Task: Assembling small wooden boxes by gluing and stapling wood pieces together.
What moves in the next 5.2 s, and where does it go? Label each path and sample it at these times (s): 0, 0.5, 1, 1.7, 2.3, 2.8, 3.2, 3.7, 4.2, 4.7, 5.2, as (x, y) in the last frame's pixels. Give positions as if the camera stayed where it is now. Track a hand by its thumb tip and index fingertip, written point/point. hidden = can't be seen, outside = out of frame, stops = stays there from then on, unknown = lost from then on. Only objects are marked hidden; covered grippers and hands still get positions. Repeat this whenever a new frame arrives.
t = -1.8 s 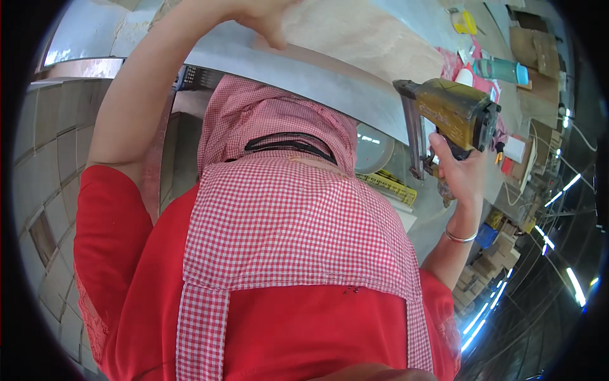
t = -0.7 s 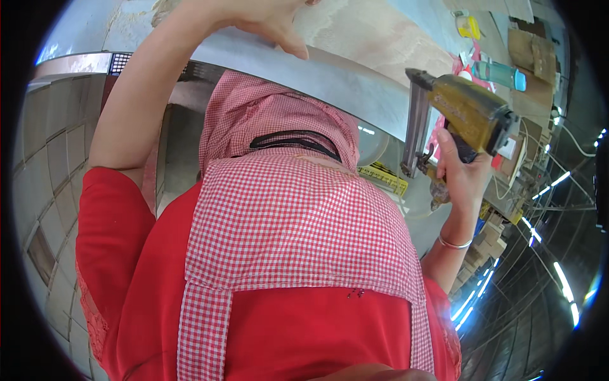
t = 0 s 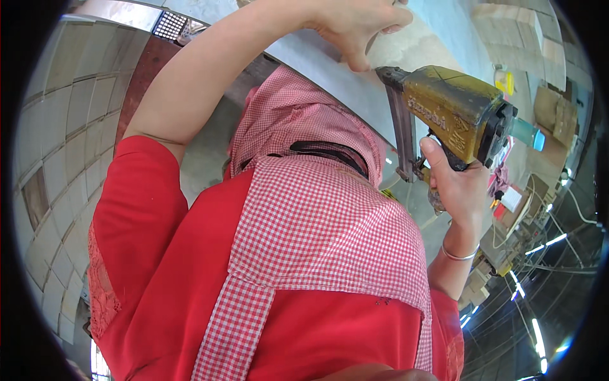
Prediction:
yellow pneumatic staple gun: (452, 112) (450, 115) (482, 172) (458, 198) (465, 197) (464, 200) (461, 204) (484, 192) (477, 203) (475, 204) (470, 195)
long open wooden box: (409, 50) (412, 50) (435, 66) (417, 90) (416, 99) (417, 102) (418, 103) (429, 97) (431, 104) (433, 106) (437, 112)
left hand: (357, 68)/(385, 27) (367, 64)/(390, 24) (387, 150)/(396, 110) outside outside outside outside (376, 53)/(362, 30) (401, 98)/(429, 77) (403, 115)/(425, 82) (415, 124)/(434, 97)
right hand: (427, 138)/(434, 127) (420, 140)/(427, 139) (455, 187)/(465, 178) (440, 211)/(448, 202) (448, 210)/(455, 202) (447, 208)/(449, 204) (443, 215)/(451, 208) (466, 198)/(465, 201) (461, 210)/(461, 213) (455, 211)/(460, 209) (454, 203)/(458, 197)

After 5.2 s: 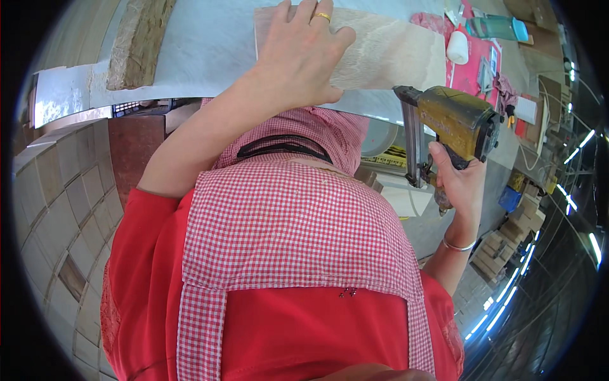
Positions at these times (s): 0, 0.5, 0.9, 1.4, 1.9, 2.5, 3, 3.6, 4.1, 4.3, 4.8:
yellow pneumatic staple gun: (453, 124) (462, 126) (394, 125) (373, 119) (385, 105) (375, 107) (388, 100) (484, 119) (459, 112) (454, 102) hidden
long open wooden box: (352, 50) (343, 50) (351, 44) (351, 45) (347, 39) (350, 76) (345, 72) (307, 28) (247, 14) (231, 18) hidden
left hand: (335, 76)/(337, 36) (316, 92)/outside (295, 99)/(271, 5) (299, 89)/(285, 11) (301, 93)/(272, 12) (308, 119)/(288, 42) (305, 120)/(284, 42) (189, 86)/(249, 97) (177, 84)/(188, 88) (202, 69)/(193, 70) unknown
right hand: (434, 142)/(441, 132) (434, 147)/(446, 133) (386, 155)/(400, 133) (364, 161)/(384, 132) (379, 148)/(395, 121) (376, 143)/(392, 122) (383, 135)/(399, 118) (466, 138)/(480, 131) (446, 126)/(460, 124) (439, 110)/(452, 107) (340, 63)/(347, 55)

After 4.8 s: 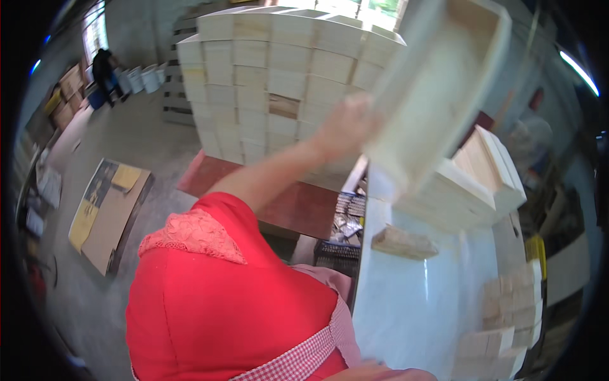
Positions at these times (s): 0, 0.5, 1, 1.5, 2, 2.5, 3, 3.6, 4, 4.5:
long open wooden box: (438, 95) (174, 30) (191, 29) (190, 34) (198, 35) (206, 27) (208, 28) hidden hidden hidden
left hand: (382, 121)/(375, 117) (155, 21)/(162, 21) (172, 16)/(178, 17) (176, 17)/(181, 20) (187, 15)/(185, 19) (190, 15)/(188, 19) (184, 19)/(181, 27) (298, 184)/(300, 196) (342, 253)/(332, 256) (488, 301)/(473, 310)
right hand: (376, 360)/(382, 363) (388, 337)/(393, 339) (403, 323)/(407, 325) (410, 331)/(415, 333) (411, 343)/(415, 345) (398, 349)/(401, 351) (393, 361)/(396, 363) (378, 365)/(387, 367) (380, 363)/(390, 364) (463, 351)/(471, 359)

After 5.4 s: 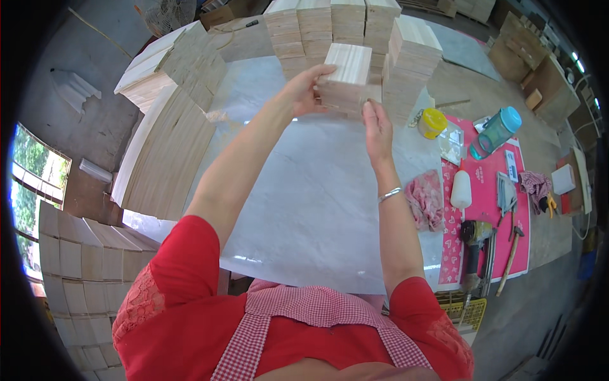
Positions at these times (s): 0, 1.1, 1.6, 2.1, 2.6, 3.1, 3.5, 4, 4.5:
stack of small wooden end pieces: (344, 78) (342, 216) (339, 218) (356, 140) (348, 143) stops
white glue bottle with red nozzle: (461, 189) (461, 189) (461, 189) (460, 180) (460, 178) (381, 200) (365, 205) (363, 215) (368, 214)
pink checked rag: (425, 200) (425, 200) (425, 200) (425, 200) (425, 200) (426, 194) (404, 181) (417, 177) (398, 190)
left hand: (331, 69)/(331, 83) (341, 252)/(319, 189) (334, 250)/(317, 191) (353, 131)/(351, 140) (356, 149)/(344, 130) (392, 198)/(394, 194) (374, 227)/(363, 206) (369, 234)/(363, 211) (369, 227)/(362, 205)
right hand: (362, 107)/(366, 100) (332, 254)/(357, 200) (375, 240)/(390, 201) (447, 184)/(468, 174) (464, 186)/(470, 175) (420, 190)/(431, 175) (403, 180)/(413, 172) (418, 164)/(419, 163) (405, 173)/(404, 172)

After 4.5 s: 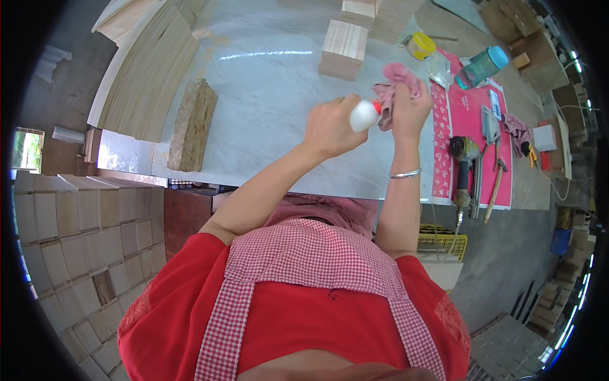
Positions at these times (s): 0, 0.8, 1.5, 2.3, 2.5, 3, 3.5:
stack of small wooden end pieces: (343, 50) (343, 50) (343, 50) (343, 50) (343, 50) (339, 54) (339, 105)
white glue bottle with red nozzle: (364, 115) (355, 144) (348, 129) (362, 136) (412, 104) (373, 58) (396, 92)
pink checked rag: (395, 90) (420, 103) (417, 116) (426, 130) stops
left hand: (364, 129)/(357, 107) (363, 159)/(357, 142) (351, 143)/(344, 129) (359, 144)/(358, 129) (323, 81)/(319, 78) (342, 39)/(330, 51) (328, 124)/(319, 78)
right hand: (401, 77)/(400, 77) (418, 103)/(428, 105) (415, 116)/(425, 107) (342, 157)/(352, 136) (393, 112)/(407, 100) (367, 62)/(366, 60) (384, 101)/(394, 89)

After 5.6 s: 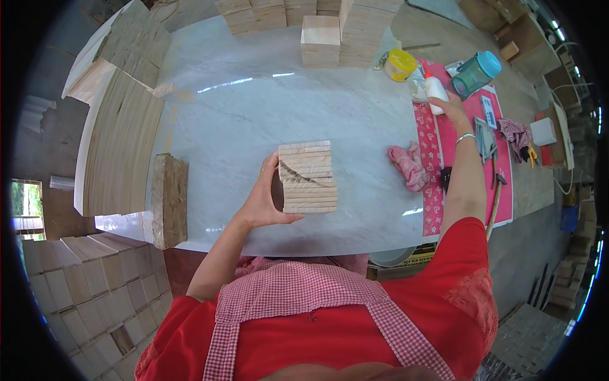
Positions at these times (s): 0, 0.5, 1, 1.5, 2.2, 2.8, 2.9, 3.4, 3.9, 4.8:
white glue bottle with red nozzle: (436, 94) (430, 121) (423, 134) stops
right hand: (429, 98)/(433, 93) (419, 126)/(445, 113) (335, 220)/(337, 197) (335, 220)/(334, 200) (324, 215)/(327, 190) (320, 206)/(326, 183) (316, 208)/(325, 182) (311, 200)/(324, 168) (315, 196)/(328, 160) (367, 173)/(346, 139)

